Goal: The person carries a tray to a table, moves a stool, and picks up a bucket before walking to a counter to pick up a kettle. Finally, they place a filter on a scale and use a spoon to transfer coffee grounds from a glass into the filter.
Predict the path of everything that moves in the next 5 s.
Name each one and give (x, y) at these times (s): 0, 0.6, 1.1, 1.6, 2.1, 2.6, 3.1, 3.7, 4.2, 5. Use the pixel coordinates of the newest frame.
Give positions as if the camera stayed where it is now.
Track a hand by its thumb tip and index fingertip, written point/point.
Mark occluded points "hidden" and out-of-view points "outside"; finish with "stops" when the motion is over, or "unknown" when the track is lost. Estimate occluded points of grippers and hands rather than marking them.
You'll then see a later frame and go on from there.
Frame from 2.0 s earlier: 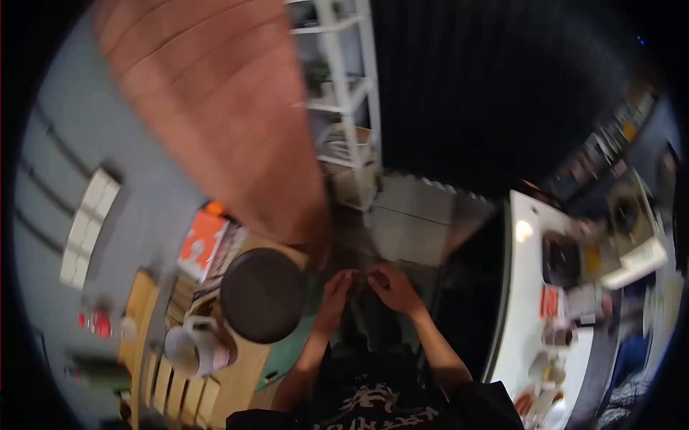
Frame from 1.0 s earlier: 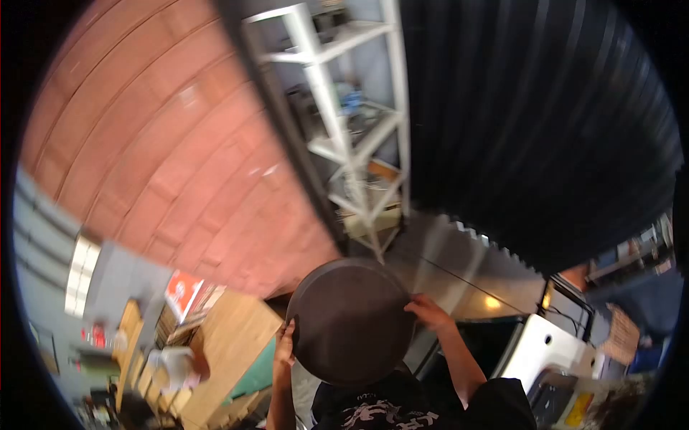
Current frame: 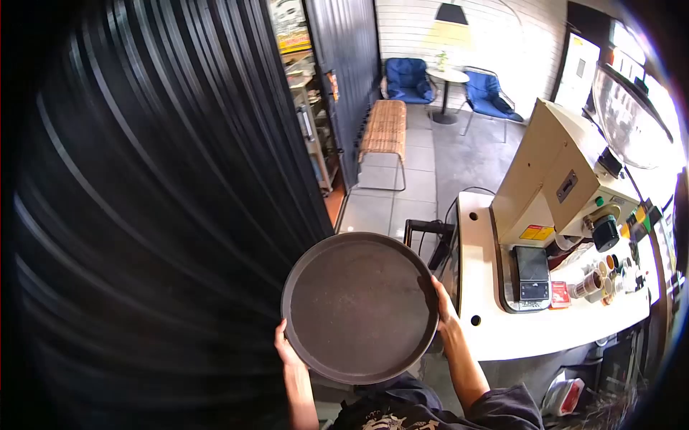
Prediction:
round dark serving tray: (361, 307) (388, 194) (419, 140) (458, 126) (509, 121) (557, 129) (602, 146) (613, 149) stops
left hand: (280, 320)/(295, 311) (323, 181)/(339, 182) (380, 124)/(390, 128) (430, 107)/(436, 113) (490, 100)/(494, 105) (545, 110)/(548, 114) (578, 111)/(581, 118) (575, 137)/(576, 140) (563, 124)/(564, 127) (557, 142)/(557, 145)
right hand: (435, 276)/(416, 282) (435, 214)/(427, 216) (451, 159)/(447, 161) (484, 138)/(478, 141) (528, 133)/(524, 137) (570, 138)/(566, 138) (605, 151)/(603, 149) (611, 146)/(610, 149) (571, 130)/(569, 130) (560, 167)/(557, 168)

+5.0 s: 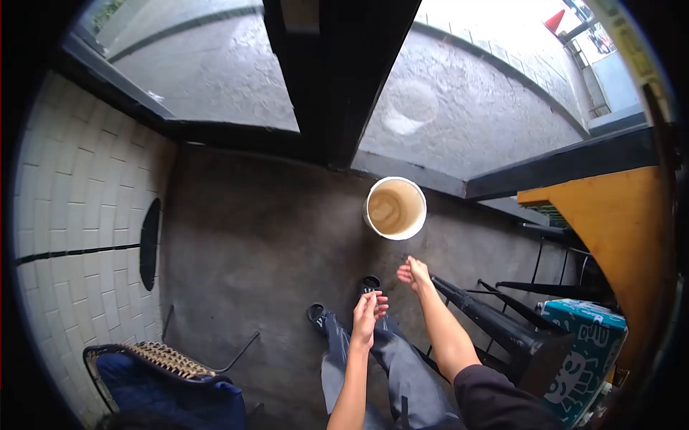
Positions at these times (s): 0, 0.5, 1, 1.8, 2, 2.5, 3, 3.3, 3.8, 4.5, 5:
black metal stool with wooden seat: (517, 339) (517, 339) (517, 339) (517, 339) (517, 339) (515, 356) (527, 395) (522, 389) (513, 396) (492, 337) (491, 334)
white plastic bucket: (395, 209) (401, 213) (413, 246) (413, 255) stops
left hand: (373, 295)/(380, 293) (369, 286)/(374, 286) (372, 287)/(377, 288) (415, 354)/(419, 350) (473, 380)/(473, 366) (524, 375)/(499, 360) (528, 421)/(512, 410) (521, 419)/(505, 407) (508, 420)/(492, 407) (490, 350)/(461, 337) (363, 257)/(355, 248)
right hand: (408, 255)/(405, 261) (406, 238)/(410, 239) (418, 276)/(421, 275) (474, 368)/(478, 362) (519, 393)/(522, 391) (561, 347)/(555, 343) (567, 393)/(556, 386) (577, 385)/(565, 374) (560, 396)/(553, 383) (551, 339)/(543, 332) (562, 331)/(552, 328)

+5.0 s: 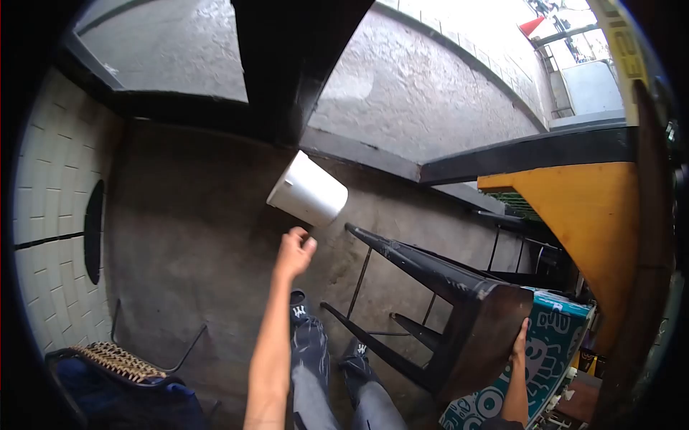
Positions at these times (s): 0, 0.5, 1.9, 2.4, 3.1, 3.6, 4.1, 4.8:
black metal stool with wooden seat: (452, 322) (472, 330) (462, 318) (465, 316) (462, 310) (470, 290) (473, 243) (470, 243)
white plastic bucket: (308, 190) (317, 195) (393, 296) (386, 282) (379, 297) stops
left hand: (312, 242)/(303, 231) (300, 207)/(284, 196) (415, 326)/(415, 320) (391, 305)/(391, 304) (439, 359)/(441, 346) (466, 339)/(419, 307) (477, 264)/(425, 238) (478, 266)/(429, 241)
right hand: (528, 320)/(516, 316) (536, 331)/(527, 326) (531, 320)/(519, 315) (532, 320)/(520, 313) (529, 318)/(510, 313) (537, 288)/(514, 283) (535, 242)/(514, 245) (531, 240)/(518, 253)

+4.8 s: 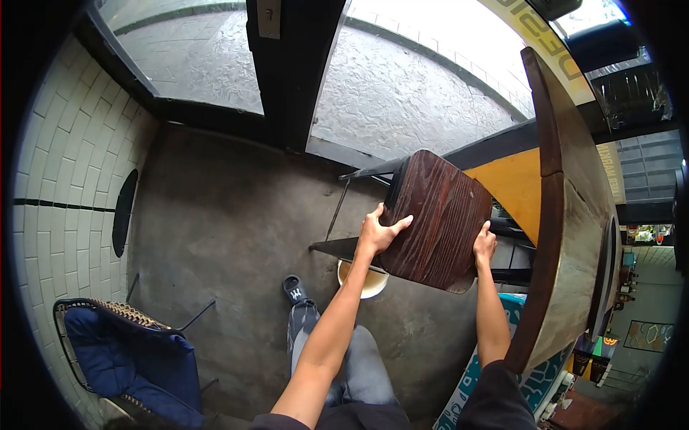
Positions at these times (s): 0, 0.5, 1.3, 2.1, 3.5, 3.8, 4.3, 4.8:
black metal stool with wooden seat: (428, 221) (429, 224) (431, 226) (420, 214) (408, 212) stops
white plastic bucket: (363, 276) (363, 276) (363, 276) (363, 276) (363, 276) (377, 240) hidden hidden
left hand: (412, 222)/(382, 209) (412, 228)/(385, 214) (406, 226)/(389, 213) (407, 215)/(384, 205) (359, 253)/(356, 248) (356, 250)/(353, 244) unknown
right hand: (487, 220)/(480, 235) (488, 222)/(481, 237) (489, 224)/(485, 233) (471, 227)/(466, 226) (451, 279)/(448, 266) (458, 258)/(442, 252) (453, 255)/(441, 256) (457, 258)/(448, 258)

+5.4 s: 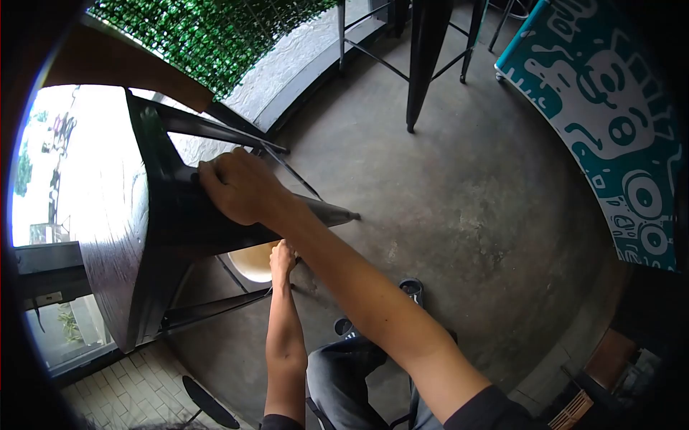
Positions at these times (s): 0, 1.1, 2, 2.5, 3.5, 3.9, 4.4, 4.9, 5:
black metal stool with wooden seat: (167, 220) (178, 254) (169, 277) (153, 276) stops
left hand: (292, 246)/(290, 242) (129, 314)/(147, 312) (125, 322)/(146, 314) outside unknown
right hand: (200, 172)/(215, 187) (165, 222)/(209, 162) (191, 201)/(213, 150) (238, 345)/(256, 339) unknown

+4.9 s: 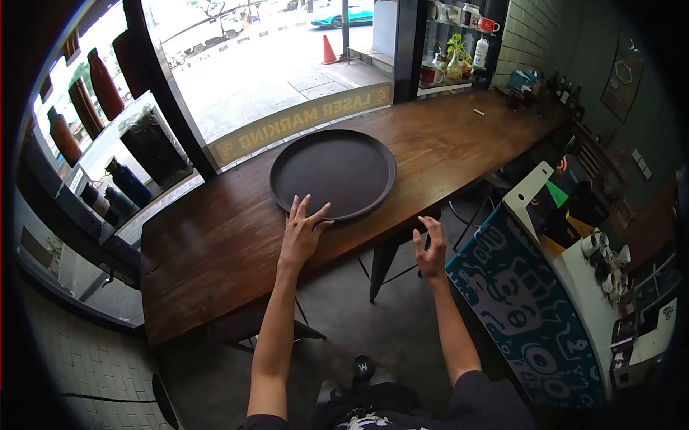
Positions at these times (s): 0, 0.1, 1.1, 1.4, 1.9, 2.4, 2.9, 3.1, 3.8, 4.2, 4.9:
round dark serving tray: (333, 175) (333, 174) (331, 182) (331, 182) (331, 182) (331, 182) (331, 182) (331, 182) (330, 177) (411, 276) outside
black metal stool: (393, 253) (393, 253) (399, 260) hidden hidden hidden (408, 264) (406, 261) (429, 238) hidden hidden
left hand: (329, 223)/(328, 204) (330, 227)/(325, 204) (372, 257)/(369, 256) (383, 249)/(376, 248) (392, 259)/(383, 258) (396, 256)/(386, 254) (392, 255)/(381, 252) (388, 254)/(377, 253) (336, 238)/(325, 233) (365, 336)/(351, 321) outside
right hand: (414, 232)/(419, 219) (424, 231)/(428, 225) (429, 230)/(441, 229) (427, 218)/(430, 215) (427, 226)/(429, 223) (427, 228)/(428, 224) (426, 229)/(427, 224) (427, 229)/(427, 223) (386, 175)/(390, 178) (490, 271)/(478, 248) outside

